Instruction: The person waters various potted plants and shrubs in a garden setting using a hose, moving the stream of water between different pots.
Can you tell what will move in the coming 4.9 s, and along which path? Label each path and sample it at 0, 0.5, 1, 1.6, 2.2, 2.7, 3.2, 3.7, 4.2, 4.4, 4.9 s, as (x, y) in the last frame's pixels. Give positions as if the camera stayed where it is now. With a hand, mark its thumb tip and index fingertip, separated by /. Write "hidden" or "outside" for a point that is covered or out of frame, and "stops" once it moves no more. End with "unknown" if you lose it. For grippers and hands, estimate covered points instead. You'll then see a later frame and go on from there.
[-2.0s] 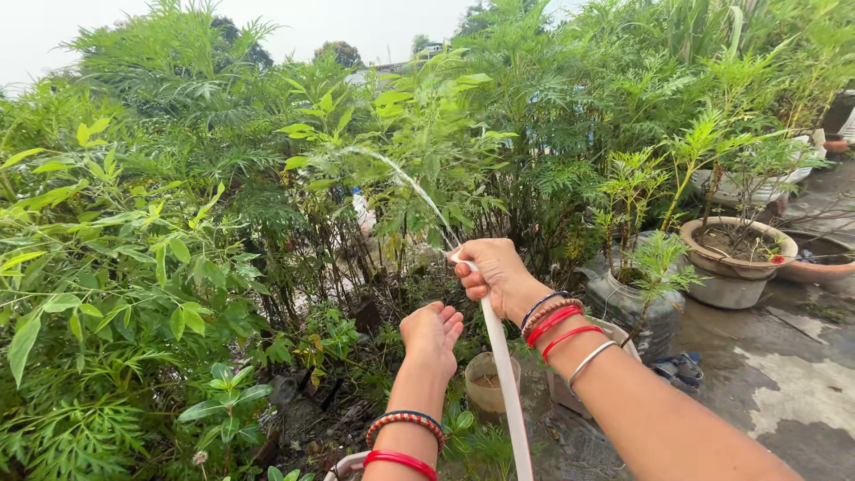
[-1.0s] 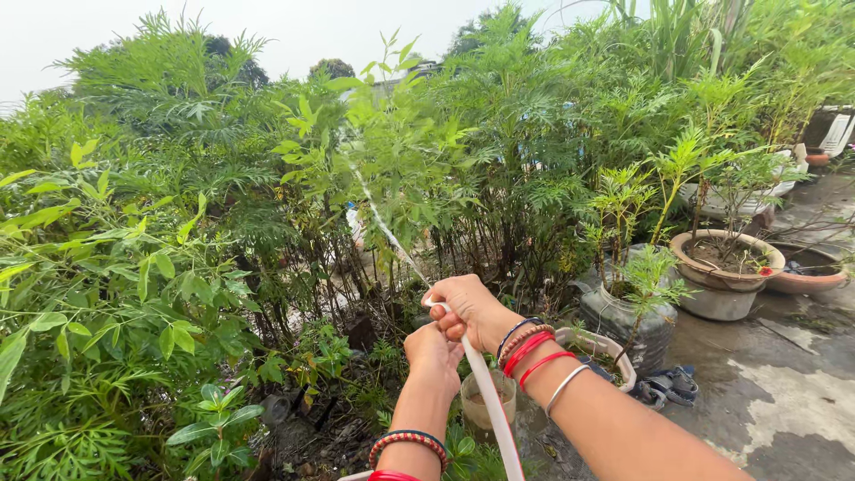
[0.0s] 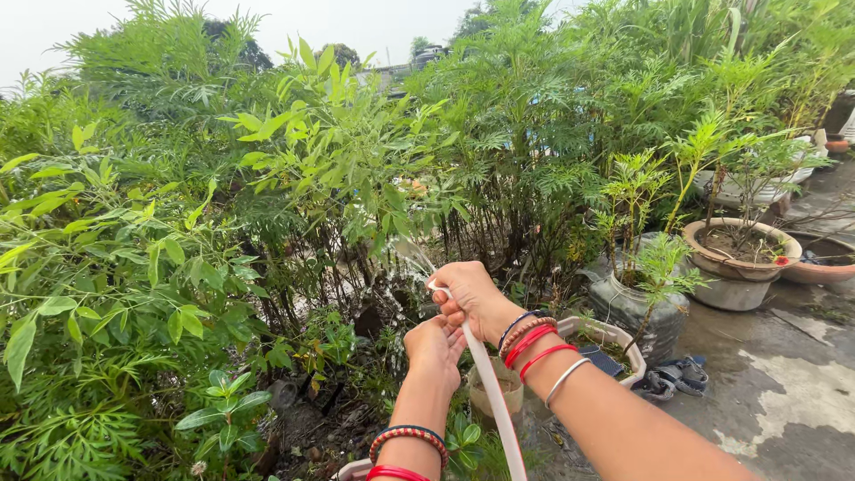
white garden hose with red stripe: (488, 378) (490, 381) (475, 375) (458, 368) (453, 396) (432, 386) (468, 390) (467, 392) (439, 374) (424, 374) (432, 358)
left hand: (441, 315)/(450, 315) (433, 316)/(449, 313) (417, 284)/(441, 285) (419, 272)/(437, 281) (442, 281)/(454, 304) (397, 285)/(412, 299) (480, 300)/(479, 312) (483, 307)/(482, 318) (382, 279)/(400, 287) (332, 284)/(349, 286) (307, 273)/(328, 272)
right hand: (433, 279)/(435, 286) (434, 289)/(445, 295) (423, 286)/(421, 284) (435, 260)/(437, 268) (464, 242)/(461, 251) (487, 246)/(483, 249) (474, 256)/(467, 265) (471, 263)/(469, 270) (450, 259)/(442, 271) (443, 262)/(437, 273) (426, 276)/(422, 288)

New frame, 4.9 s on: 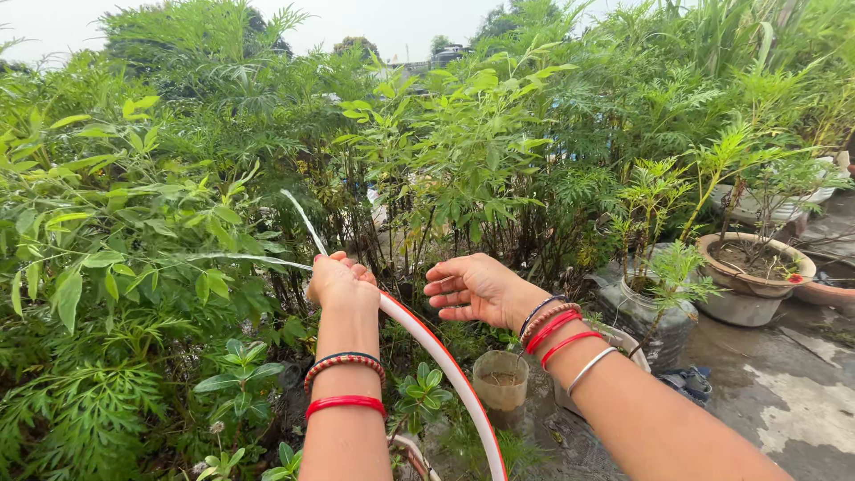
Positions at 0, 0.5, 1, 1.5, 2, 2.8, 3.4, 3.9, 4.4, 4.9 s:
left hand: (316, 258)/(338, 258) (330, 273)/(344, 272) (332, 269)/(345, 267) (326, 264)/(340, 263) (336, 268)/(344, 265) (340, 258)/(361, 260) (359, 257)/(379, 262) (334, 267)/(358, 271) (359, 261)/(376, 262) (356, 262)/(373, 267)

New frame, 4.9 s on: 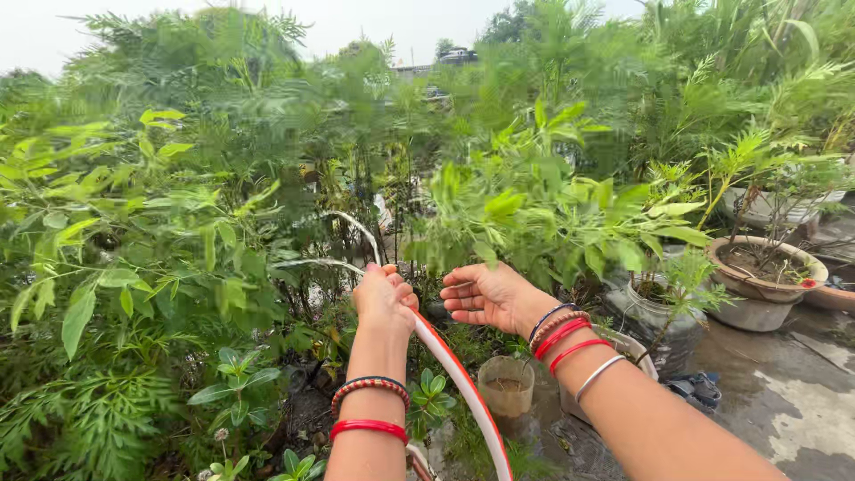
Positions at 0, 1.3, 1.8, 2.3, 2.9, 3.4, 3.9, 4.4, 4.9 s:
white garden hose with red stripe: (450, 365) (459, 367) (463, 369) (454, 373) (454, 372) (461, 368) (450, 368) (465, 373) (462, 371)
left hand: (371, 264)/(388, 269) (380, 268)/(399, 274) (416, 264)/(432, 275) (366, 277)/(387, 282) (383, 272)/(400, 277) (423, 267)/(434, 275) (379, 274)/(401, 282) (454, 267)/(461, 285) (438, 275)/(449, 286)
right hand: (454, 273)/(450, 283) (463, 270)/(459, 280) (460, 274)/(453, 283) (462, 274)/(456, 284) (465, 275)/(459, 284) (465, 274)/(458, 283) (469, 270)/(462, 280) (475, 264)/(468, 277) (476, 267)/(470, 277)

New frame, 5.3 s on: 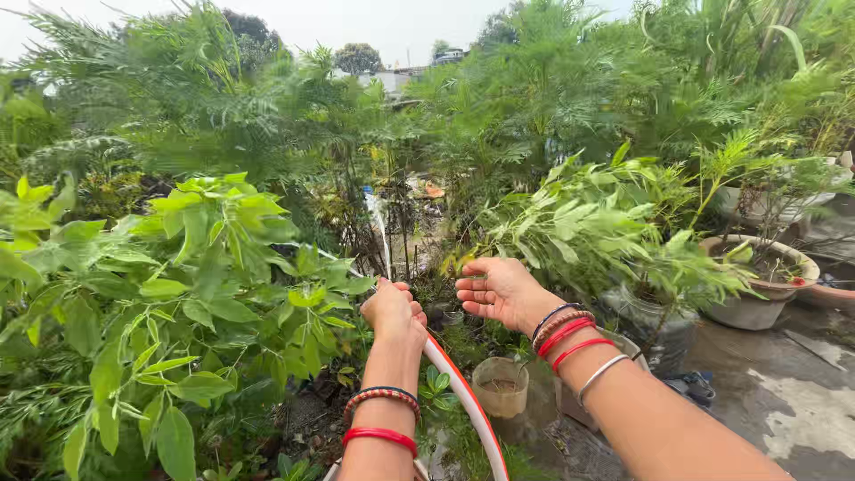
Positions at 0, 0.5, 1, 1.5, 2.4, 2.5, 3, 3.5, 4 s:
white garden hose with red stripe: (448, 370) (459, 370) (462, 370) (484, 361) (512, 369) (510, 369) (502, 359) (502, 349) (504, 343)
left hand: (380, 279)/(401, 287) (396, 277)/(418, 284) (402, 271)/(416, 272) (417, 265)/(441, 264) (379, 276)/(386, 275) (380, 277)/(387, 276) (382, 284)/(389, 281) stops
right hand: (471, 262)/(466, 273) (434, 276)/(424, 295) (419, 276)/(419, 306) (431, 266)/(426, 293) (465, 274)/(468, 289) (464, 276)/(466, 290) (466, 258)/(466, 274) (478, 232)/(478, 246) (504, 218)/(501, 234)

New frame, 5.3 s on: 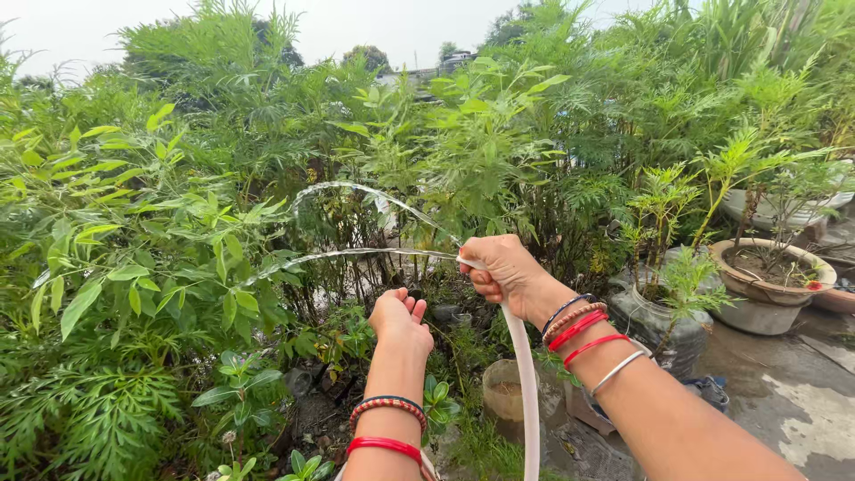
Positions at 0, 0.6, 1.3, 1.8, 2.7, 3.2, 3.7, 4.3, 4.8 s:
white garden hose with red stripe: (524, 355) (525, 343) (518, 348) (516, 337) (511, 341) (508, 342) (520, 343) (524, 351) (519, 351)
right hand: (464, 252)/(470, 267) (515, 219)/(511, 234) (452, 244)/(458, 263) (502, 208)/(498, 224) (455, 235)/(461, 254) (451, 237)/(458, 255) (507, 218)/(506, 234) (498, 236)/(497, 251) (493, 234)/(489, 249)

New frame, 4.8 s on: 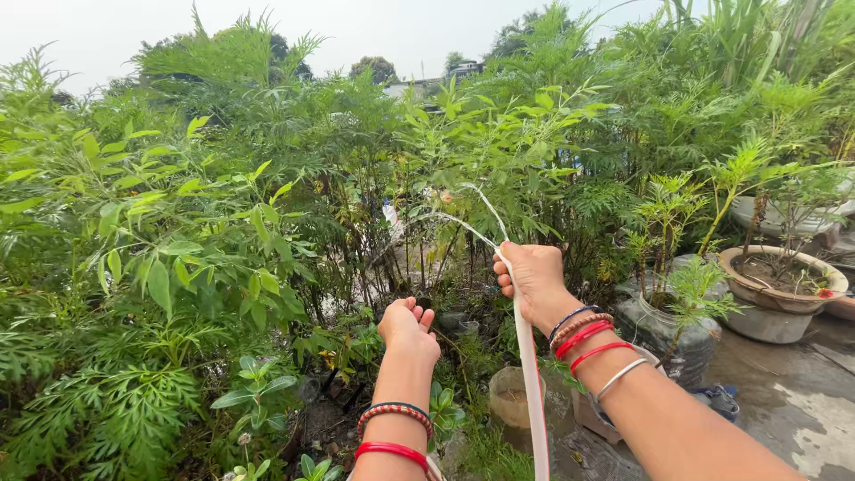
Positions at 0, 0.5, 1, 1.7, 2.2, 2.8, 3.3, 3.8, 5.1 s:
white garden hose with red stripe: (529, 361) (526, 354) (525, 363) (510, 365) (508, 362) (514, 367) (509, 365) (507, 365) (512, 358)
right hand: (503, 243)/(499, 258) (489, 259)/(480, 264) (505, 259)/(496, 262) (475, 273)/(473, 278) (481, 267)/(477, 273) (489, 276)/(485, 282) (482, 275)/(480, 281) (480, 270)/(477, 274) (475, 270)/(472, 279)

